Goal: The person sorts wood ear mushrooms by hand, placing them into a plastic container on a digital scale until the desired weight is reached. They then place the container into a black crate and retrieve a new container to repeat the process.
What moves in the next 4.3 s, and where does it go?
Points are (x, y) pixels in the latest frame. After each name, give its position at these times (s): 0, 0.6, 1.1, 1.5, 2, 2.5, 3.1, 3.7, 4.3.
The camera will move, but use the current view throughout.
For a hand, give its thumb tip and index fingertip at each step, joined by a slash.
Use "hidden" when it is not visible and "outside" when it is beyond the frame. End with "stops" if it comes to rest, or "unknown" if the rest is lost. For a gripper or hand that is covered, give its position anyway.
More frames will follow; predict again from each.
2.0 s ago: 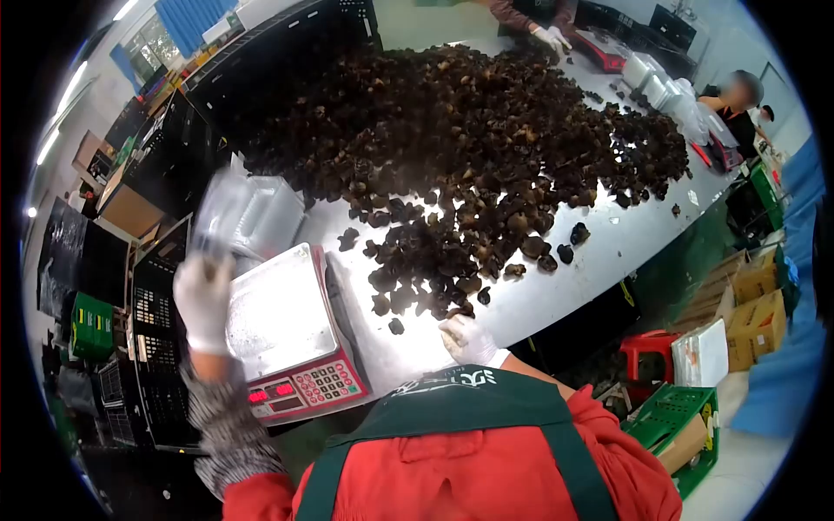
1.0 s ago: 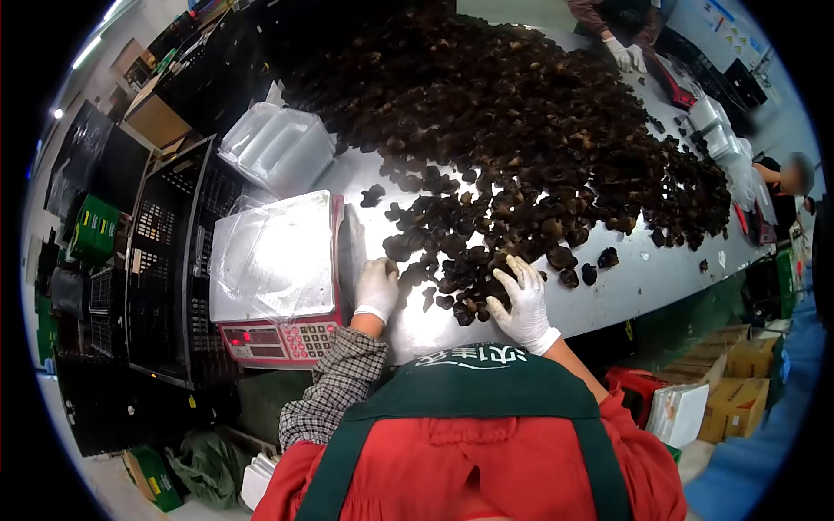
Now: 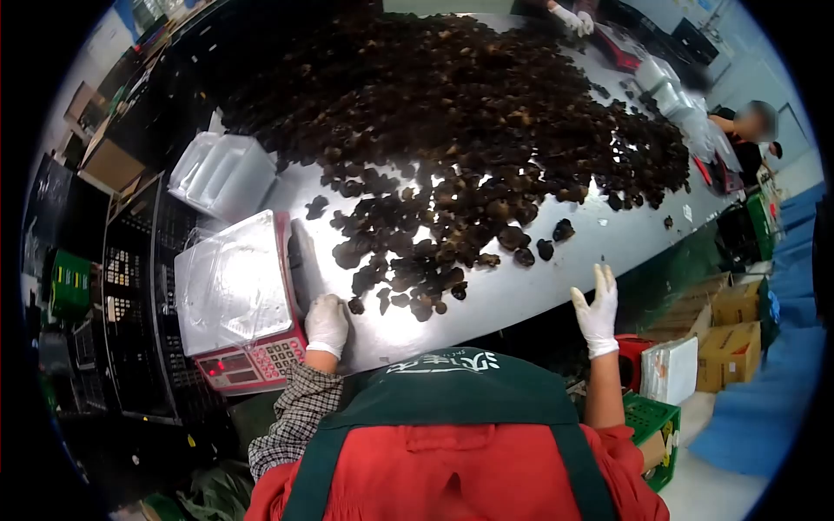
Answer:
left hand: (339, 305)/(337, 305) (388, 303)/(367, 268) (421, 326)/(379, 274) (417, 323)/(379, 273) stops
right hand: (576, 292)/(599, 266) (473, 266)/(485, 236) (492, 192)/(509, 170) (533, 167)/(528, 155) (632, 212)/(636, 213) (505, 197)/(510, 187) (470, 187)/(472, 172) (463, 204)/(457, 189) (556, 190)/(542, 182)

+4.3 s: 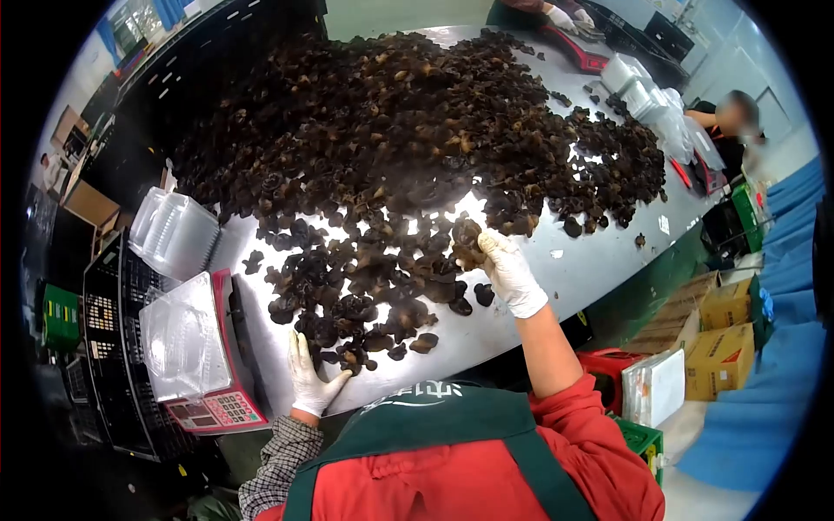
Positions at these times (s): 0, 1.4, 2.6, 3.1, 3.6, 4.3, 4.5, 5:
handful of wood ear mushrooms: hidden (392, 311) (384, 315) (381, 273) (209, 278) (188, 327) (192, 341) (192, 341)
wood ear mushroom piece: (467, 237) (601, 287) hidden hidden hidden hidden hidden hidden
left hand: (346, 375)/(299, 333) (346, 373)/(296, 333) (378, 368)/(348, 308) (365, 290)/(363, 265) (190, 315)/(185, 281) (176, 365)/(148, 340) (131, 357)/(125, 344) (135, 426)/(132, 420)
right hand: (480, 236)/(464, 228) (607, 286)/(607, 282) (401, 333)/(402, 270) (382, 291)/(372, 259) (199, 310)/(184, 288) (185, 308)/(186, 298) (246, 285)/(252, 267) (194, 321)/(192, 310)

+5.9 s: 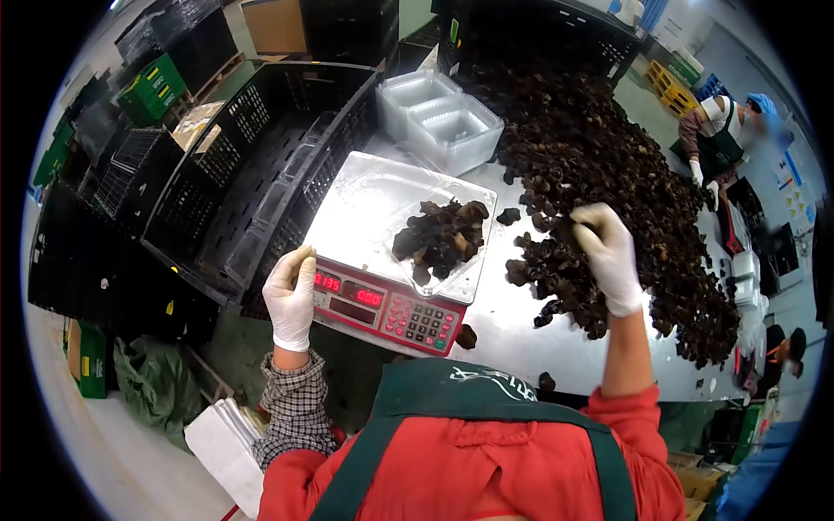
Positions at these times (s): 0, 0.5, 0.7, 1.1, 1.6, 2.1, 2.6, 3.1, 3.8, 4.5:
small clump of wood ear mushrooms: hidden hidden hidden (547, 280) (543, 218) (479, 210) hidden hidden hidden hidden
left hand: (309, 260)/(309, 249) (367, 282)/(364, 264) (435, 319)/(437, 291) (430, 311)/(430, 292) (373, 289)/(374, 273) (323, 283)/(320, 270) (296, 265)/(290, 254) (304, 288)/(301, 275) (303, 281)/(303, 270) (265, 265)/(265, 256)
right hand: (580, 227)/(578, 218) (643, 354)/(649, 346) (579, 319)/(597, 293) (540, 295)/(550, 271) (535, 217)/(532, 201) (536, 252)/(539, 226) (536, 350)/(540, 328) (533, 323)/(539, 300) (542, 256)/(536, 248) (541, 203)/(542, 194)

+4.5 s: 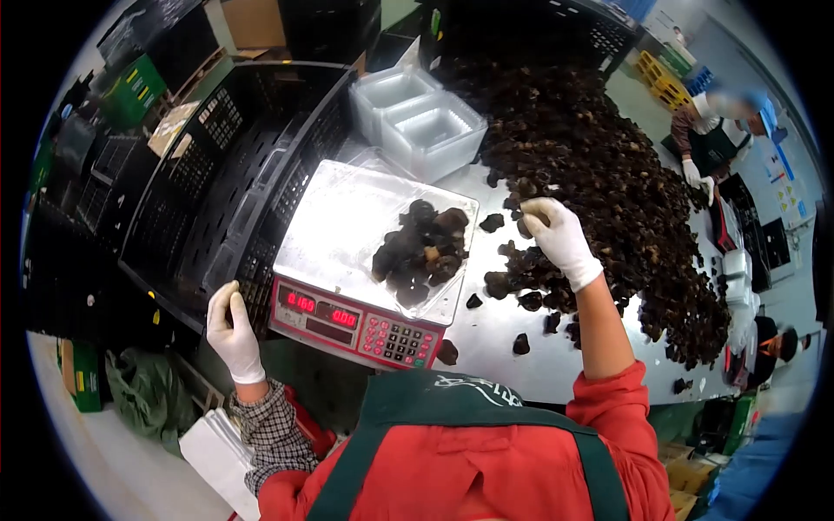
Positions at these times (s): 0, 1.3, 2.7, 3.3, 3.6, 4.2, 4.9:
clear plastic clamshell container: (394, 238) (385, 229) (371, 151) (375, 83) (298, 45) (291, 145) hidden
handful of wood ear mushrooms: (421, 251) (418, 249) (363, 160) (386, 93) (285, 41) hidden hidden
left hand: (235, 295)/(234, 285) (275, 214)/(306, 206) (257, 240)/(253, 216) (253, 114)/(251, 99) (279, 74)/(294, 73) (275, 130)/(272, 139) (434, 153)/(426, 149)
right hand: (526, 218)/(527, 207) (462, 219)/(457, 212) (453, 235)/(459, 225) (434, 174)/(444, 166) (398, 168)/(418, 129) (575, 328)/(570, 332) (499, 379)/(501, 374)

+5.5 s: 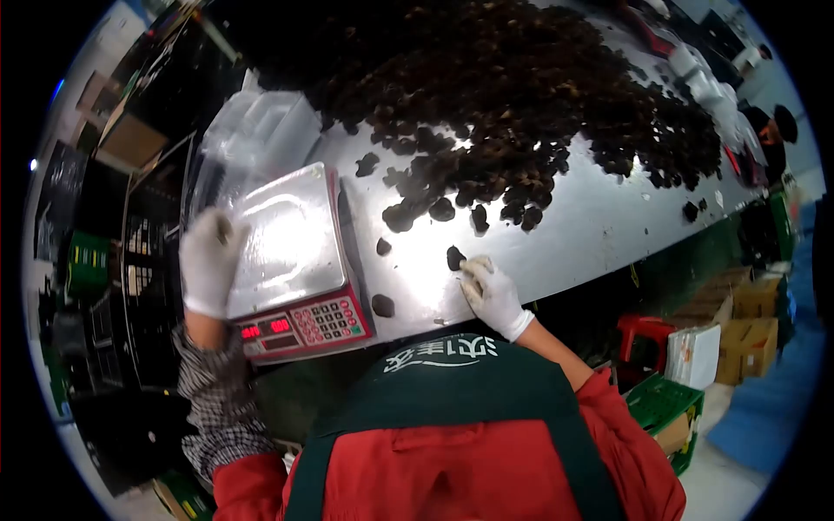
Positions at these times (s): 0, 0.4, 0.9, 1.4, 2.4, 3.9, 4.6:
clear plastic clamshell container: (245, 176) (270, 249) stops
left hand: (243, 229)/(226, 234) (398, 329)/(398, 307) (400, 248)/(393, 226) (434, 308)/(428, 272) (407, 308)/(400, 282) (447, 186)/(403, 159) (481, 265)/(477, 242)
right hand: (467, 282)/(466, 268) (465, 215)/(463, 194) (416, 259)/(421, 223) (483, 315)/(490, 279) (556, 281)/(584, 261) (500, 159)/(512, 130) (487, 161)/(480, 149)

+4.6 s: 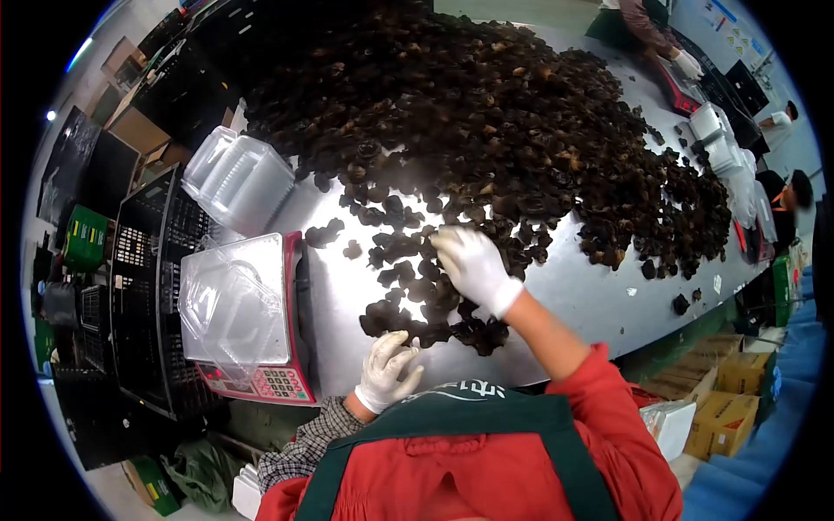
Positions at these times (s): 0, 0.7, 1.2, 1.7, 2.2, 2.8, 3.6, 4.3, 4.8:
left hand: (419, 367)/(415, 350) (404, 295)/(390, 269) (359, 275)/(341, 253) (404, 292)/(389, 270) (370, 239)/(364, 231) (423, 292)/(419, 285) (392, 253)/(390, 251) (524, 338)/(523, 333) (361, 372)/(360, 370)
right hand: (444, 259)/(438, 245) (628, 343)/(635, 327) (509, 318)/(489, 291) (550, 270)/(537, 242) (540, 247)/(532, 228) (463, 300)/(456, 276) (435, 185)/(438, 185) (611, 311)/(613, 302) (477, 197)/(476, 197)

